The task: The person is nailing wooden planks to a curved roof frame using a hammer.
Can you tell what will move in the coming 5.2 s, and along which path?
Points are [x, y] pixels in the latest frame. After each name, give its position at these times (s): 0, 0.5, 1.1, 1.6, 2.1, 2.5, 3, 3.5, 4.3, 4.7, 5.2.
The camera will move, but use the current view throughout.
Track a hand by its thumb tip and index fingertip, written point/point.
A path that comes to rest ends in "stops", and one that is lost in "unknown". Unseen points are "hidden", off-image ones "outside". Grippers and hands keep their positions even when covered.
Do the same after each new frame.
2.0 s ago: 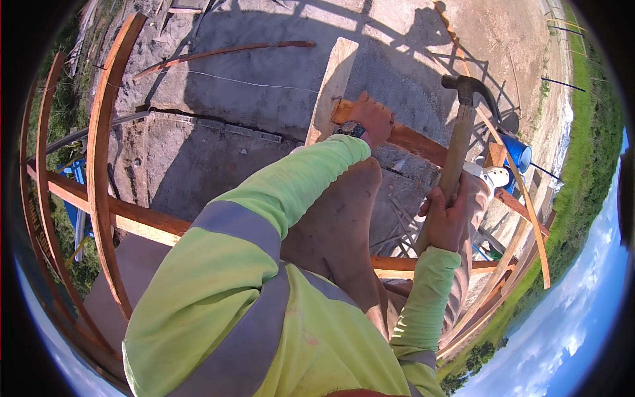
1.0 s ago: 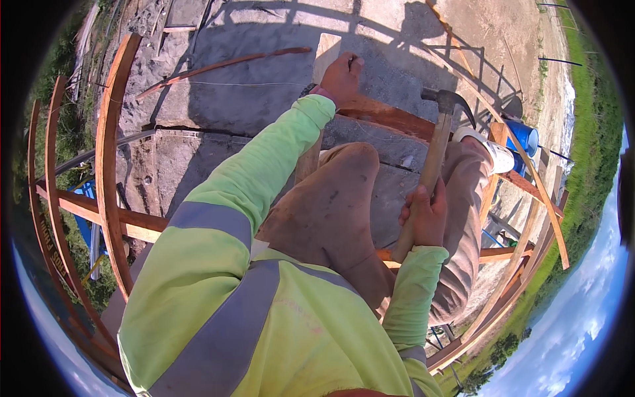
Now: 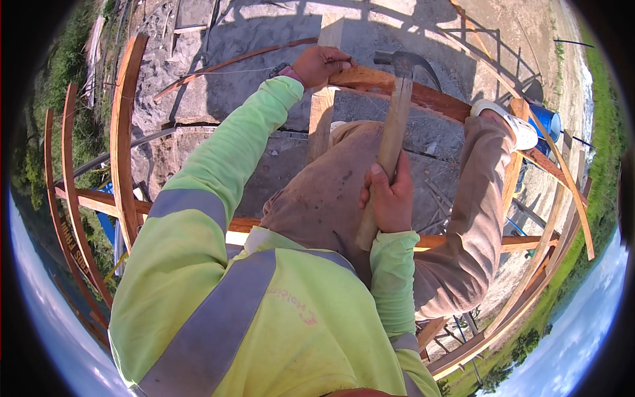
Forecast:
claw hammer with wooden handle: [394, 134] [438, 109] [383, 108] [408, 99] [465, 114] [404, 126] [385, 102] [405, 120] [443, 197] [453, 204] [465, 88]
left hand: [349, 66]/[353, 63] [350, 68]/[352, 62] [356, 70]/[358, 67] [353, 69]/[357, 64] [346, 94]/[344, 63] [408, 101]/[404, 78] [398, 76]/[378, 62] [374, 52]/[359, 42] [401, 67]/[370, 55] [415, 86]/[383, 82] [422, 104]/[400, 111]
right hand: [376, 166]/[384, 149] [403, 156]/[436, 131] [376, 155]/[400, 133] [385, 153]/[412, 132] [425, 153]/[447, 128] [380, 173]/[403, 145] [354, 179]/[388, 142] [366, 196]/[392, 155] [438, 221]/[437, 200] [447, 222]/[449, 205] [447, 112]/[464, 98]

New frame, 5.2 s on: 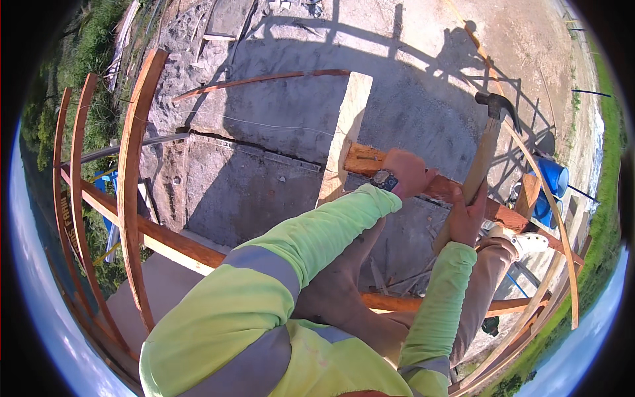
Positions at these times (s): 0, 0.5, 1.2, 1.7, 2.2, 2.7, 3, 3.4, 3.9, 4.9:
claw hammer with wooden handle: [481, 164] [462, 159] [457, 145] [485, 199] [463, 208] [405, 200] [438, 202] [483, 361] [401, 340] [454, 319]
left hand: [435, 173]/[411, 177] [431, 192]/[415, 187] [428, 181]/[412, 180] [430, 175]/[414, 175] [435, 178]/[418, 179] [437, 183]/[421, 182] [436, 173]/[419, 173] [426, 153]/[412, 153] [351, 157]/[355, 147] [355, 118]/[363, 112]
right hand: [457, 188]/[477, 173] [445, 185]/[464, 171] [443, 177]/[462, 162] [465, 222]/[471, 205] [451, 232]/[454, 217] [401, 208]/[400, 212] [426, 224]/[425, 217] [473, 363]/[483, 354] [396, 336]/[396, 337] [441, 320]/[446, 315]

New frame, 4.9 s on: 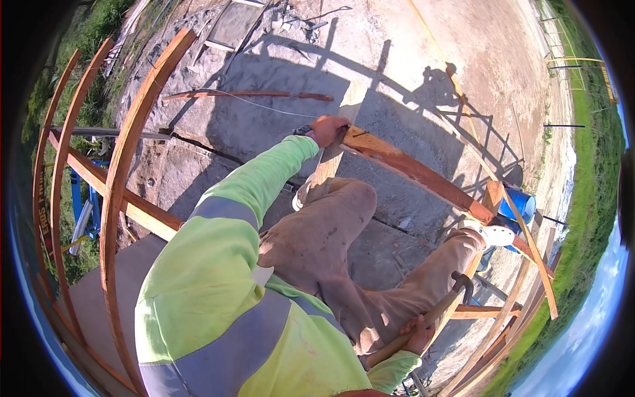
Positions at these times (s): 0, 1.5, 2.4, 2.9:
claw hammer with wooden handle: [433, 315] [377, 286] [394, 284] [410, 321]
left hand: [343, 129]/[351, 124] [300, 132]/[296, 124] [305, 136]/[291, 120] [306, 132]/[300, 115]
right hand: [420, 315]/[424, 312] [366, 287]/[368, 297] [403, 276]/[404, 283] [403, 317]/[412, 321]

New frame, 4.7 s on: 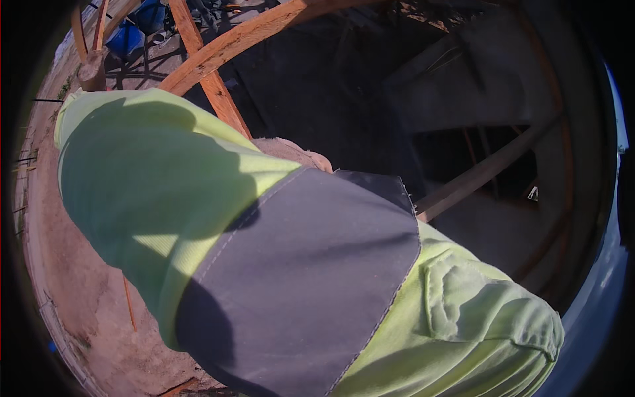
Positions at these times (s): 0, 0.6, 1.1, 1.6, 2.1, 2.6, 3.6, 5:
claw hammer with wooden handle: [91, 73] [163, 80] [203, 27] [223, 11] [243, 21] [232, 30] [237, 18] outside
left hand: [223, 279]/[219, 286] [234, 277]/[230, 284] [256, 256]/[256, 261] [248, 247]/[253, 260] [248, 252]/[258, 260] [262, 263]/[259, 274] [254, 257]/[255, 269] [213, 280]/[212, 279]
right hand: [141, 122]/[141, 108] [167, 112]/[166, 104] [215, 29]/[216, 26] [223, 24]/[228, 21] [248, 20]/[252, 17] [224, 37]/[234, 33] [234, 20]/[243, 16] outside

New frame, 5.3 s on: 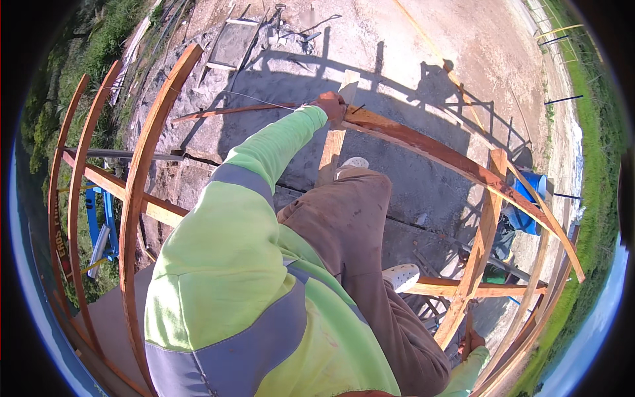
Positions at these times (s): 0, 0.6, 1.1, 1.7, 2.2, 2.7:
claw hammer with wooden handle: [468, 332] [464, 327] [462, 319] [461, 317] [458, 314] [461, 308]
thin white string: [268, 102] [254, 111] [251, 121] [316, 143] [356, 43] hidden
left hand: [345, 110]/[342, 106] [323, 130]/[325, 128] [308, 148]/[308, 145] [327, 157]/[325, 152] [353, 48]/[347, 54] [322, 9]/[317, 9]
right hand: [474, 326]/[464, 337] [468, 325]/[459, 335] [463, 319]/[458, 324] [463, 313]/[458, 320] [462, 310]/[456, 318] [462, 308]/[458, 315]

